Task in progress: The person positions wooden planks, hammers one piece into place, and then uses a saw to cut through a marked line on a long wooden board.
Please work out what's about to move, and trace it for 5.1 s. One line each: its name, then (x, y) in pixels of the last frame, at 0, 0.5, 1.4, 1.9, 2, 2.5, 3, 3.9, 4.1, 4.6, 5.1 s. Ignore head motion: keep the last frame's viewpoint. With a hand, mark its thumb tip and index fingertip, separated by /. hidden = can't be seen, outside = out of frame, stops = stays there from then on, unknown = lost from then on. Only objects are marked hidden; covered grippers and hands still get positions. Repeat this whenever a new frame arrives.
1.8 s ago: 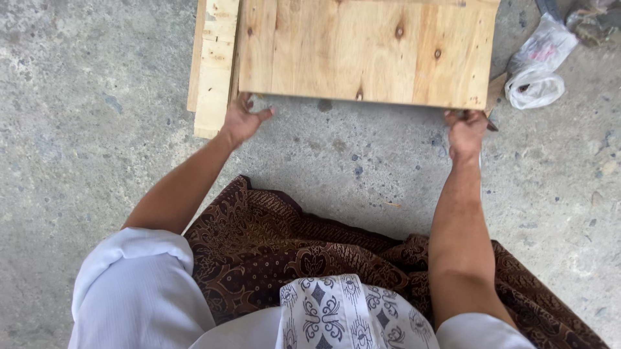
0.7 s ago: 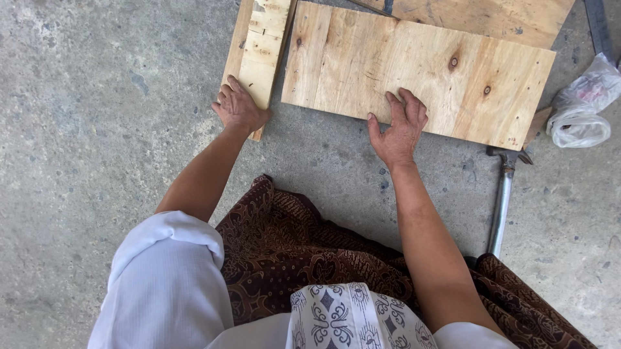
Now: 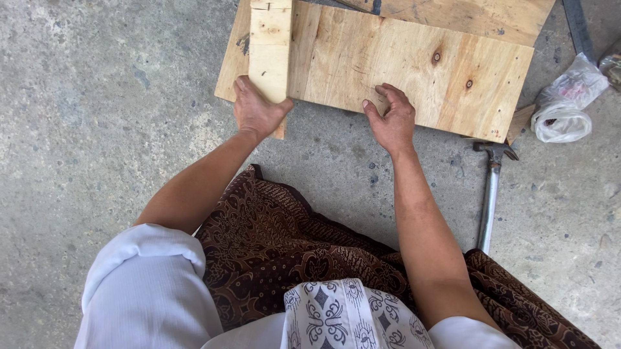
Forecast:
long narrow wooden plank: (272, 19) (393, 32) (429, 59) (431, 60) (427, 60) (416, 63) (413, 45) (365, 49) (348, 49) (363, 52) (426, 94)
claw hammer with metal handle: (492, 184) (492, 184) (492, 184) (492, 184) (492, 184) (492, 184) (488, 189) (484, 194) (482, 197) (531, 197) (528, 160)
left hand: (291, 105)/(253, 82) (302, 123)/(289, 80) (278, 89)/(279, 65) (372, 123)/(384, 94) (379, 113)/(400, 78) (390, 84)/(398, 39) (395, 34)/(374, 31) (346, 51)/(331, 43) (330, 86)/(326, 47) (397, 95)/(410, 39) (456, 121)/(460, 69)
right hand: (365, 102)/(376, 88) (435, 68)/(436, 62) (476, 99)/(475, 98) (516, 112)/(515, 110) (528, 115)/(523, 112) (542, 109)/(529, 105) (515, 90)/(510, 90) (480, 170)/(497, 172) (469, 187)/(484, 186) (514, 194)/(532, 198) (507, 156)/(532, 143)

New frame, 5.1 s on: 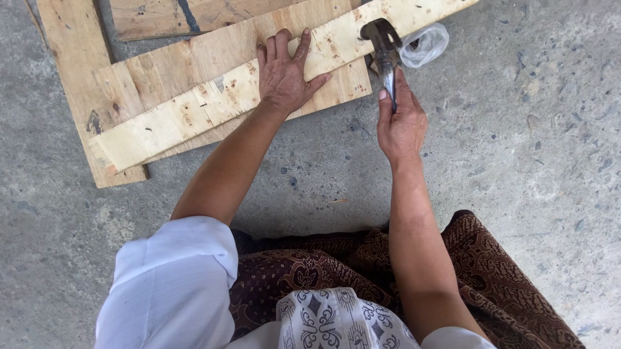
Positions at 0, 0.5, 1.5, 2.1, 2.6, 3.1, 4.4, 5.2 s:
long narrow wooden plank: (286, 70) (290, 71) (215, 93) (209, 99) (201, 100) (182, 117) (177, 116) (158, 109)
claw hammer with metal handle: (390, 87) (385, 83) (362, 83) (361, 94) (383, 86) (374, 72) (368, 121) (386, 145)
left hand: (331, 78)/(305, 29) (329, 84)/(305, 37) (261, 106)/(231, 50) (292, 101)/(267, 49) (281, 104)/(259, 51) (316, 99)/(303, 51) (316, 97)/(311, 51) (313, 77)/(303, 74)
right hand: (384, 89)/(399, 66) (379, 90)/(396, 63) (367, 87)/(378, 62) (366, 95)/(379, 70) (383, 87)/(400, 66) (377, 75)/(389, 52) (371, 117)/(384, 98) (388, 110)/(419, 102)

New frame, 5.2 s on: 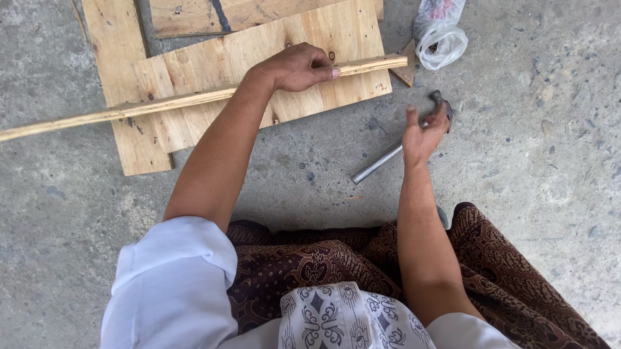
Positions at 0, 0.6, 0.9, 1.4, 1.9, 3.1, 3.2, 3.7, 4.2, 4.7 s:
wide plywood panel with two legs (bench): (262, 70) (262, 70) (262, 70) (262, 70) (262, 70) (262, 70) (262, 70) (259, 82) (244, 59) (234, 87)
long narrow wooden plank: (189, 100) (207, 79) (223, 72) (211, 59) (224, 54) (239, 38) (235, 39) (244, 37) (379, 5) outside
claw hammer with metal handle: (408, 143) (390, 146) stops
left hand: (339, 74)/(328, 71) (324, 117)/(325, 58) (306, 101)/(300, 63) (301, 78)/(288, 64) (305, 70)/(291, 37) (278, 89)/(268, 60) (284, 93)/(272, 69) (294, 124)/(292, 104) (269, 55)/(264, 48) (241, 40)/(240, 49)
right hand: (409, 111)/(440, 103) (401, 79)/(393, 94) (414, 71)/(410, 81) (428, 68)/(423, 66) (386, 71)/(407, 63) (408, 80)/(444, 65) (390, 80)/(434, 35) (340, 120)/(359, 71) (378, 89)/(415, 45) (370, 82)/(405, 39)

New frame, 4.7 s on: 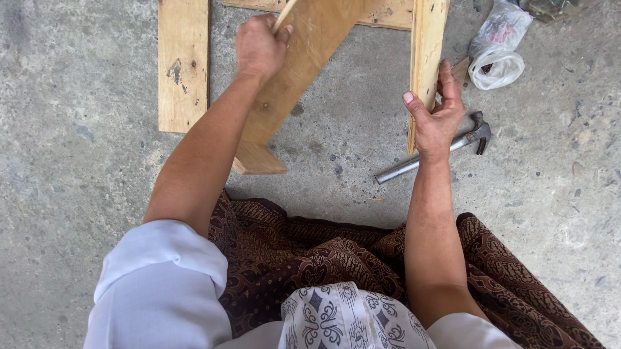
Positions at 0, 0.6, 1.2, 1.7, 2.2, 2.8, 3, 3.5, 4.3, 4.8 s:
wide plywood panel with two legs (bench): (296, 63) (290, 88) (317, 91) stops
long narrow wooden plank: (430, 15) (347, 27) (288, 49) (297, 61) (291, 59) (286, 55) (286, 55) (288, 60) (281, 56) (278, 20)
left hand: (286, 29)/(283, 38) (272, 94)/(273, 107) (291, 58)/(284, 46) (291, 61)/(289, 65) (298, 67)/(280, 66) (289, 69)/(278, 70) (297, 71)/(278, 69) (326, 86)/(265, 63) (312, 91)/(255, 60) (384, 87)/(361, 19)
right hand: (404, 93)/(445, 60) (352, 113)/(380, 81) (328, 144)/(338, 116) (325, 140)/(325, 125) (324, 152)/(322, 137) (325, 151)/(325, 135) (326, 163)/(326, 141) (342, 204)/(338, 169) (352, 155)/(352, 128) (459, 75)/(464, 67)

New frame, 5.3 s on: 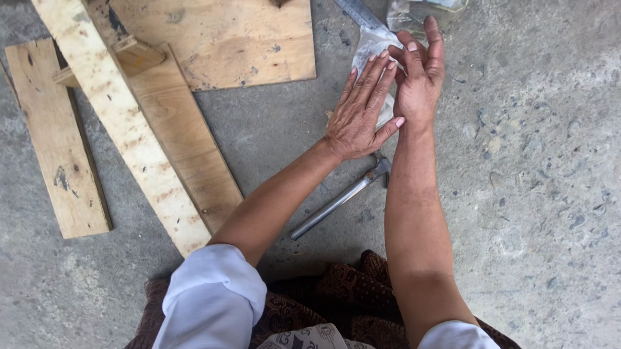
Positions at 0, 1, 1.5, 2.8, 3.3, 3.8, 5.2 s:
long narrow wooden plank: (116, 107) (116, 107) (152, 149) (141, 150) (133, 141) (136, 142) (181, 162)
yellow pencil: hidden (284, 33) hidden (210, 112) (197, 94) (187, 81) (263, 163)
left hand: (405, 119)/(391, 63) (268, 143)/(243, 102) (212, 171)/(140, 140) (204, 180)/(134, 145) (201, 181)/(135, 144) (203, 182)/(138, 147) (212, 185)/(162, 159)
right hand: (411, 46)/(430, 20) (272, 68)/(269, 51) (234, 121)/(228, 105) (190, 105)/(187, 101) (175, 87)/(172, 83) (186, 79)/(181, 73) (233, 155)/(245, 153)

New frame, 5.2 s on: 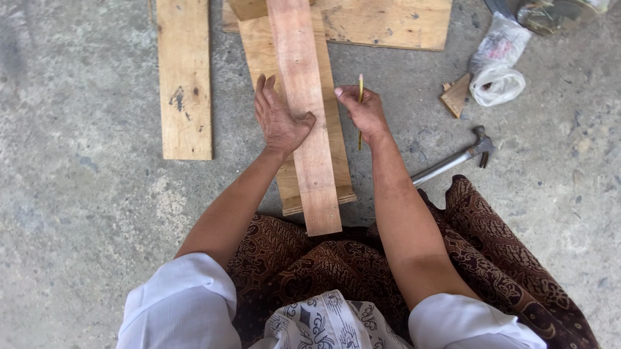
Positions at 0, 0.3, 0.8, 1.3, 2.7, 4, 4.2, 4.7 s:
long narrow wooden plank: (302, 82) (298, 55) stops
yellow pencil: (360, 109) (427, 87) (486, 72) (506, 114) (486, 118) (374, 75) (381, 69) (374, 65)
white plastic bag of nails: (499, 60) (499, 60) (499, 56) (504, 97) (522, 110) stops
metal try square with red handle: (500, 6) (500, 6) (500, 6) (500, 6) (521, 39) (336, 59) (344, 48) (341, 48)
small triangular wood block: (456, 95) (456, 95) (456, 95) hidden (426, 105) (484, 119) stops
left hand: (312, 116)/(278, 77) (386, 122)/(387, 63) (432, 125)/(428, 78) (455, 137)/(460, 94) (420, 122)/(427, 102) (291, 81)/(295, 74) (299, 75)/(301, 70) (300, 68)/(303, 66)
right hand: (337, 93)/(342, 96) (414, 64)/(414, 68) (463, 85)/(499, 65) (489, 116)/(501, 118) (500, 95)/(500, 96) (353, 60)/(360, 60) (359, 51)/(380, 48) (355, 47)/(361, 56)

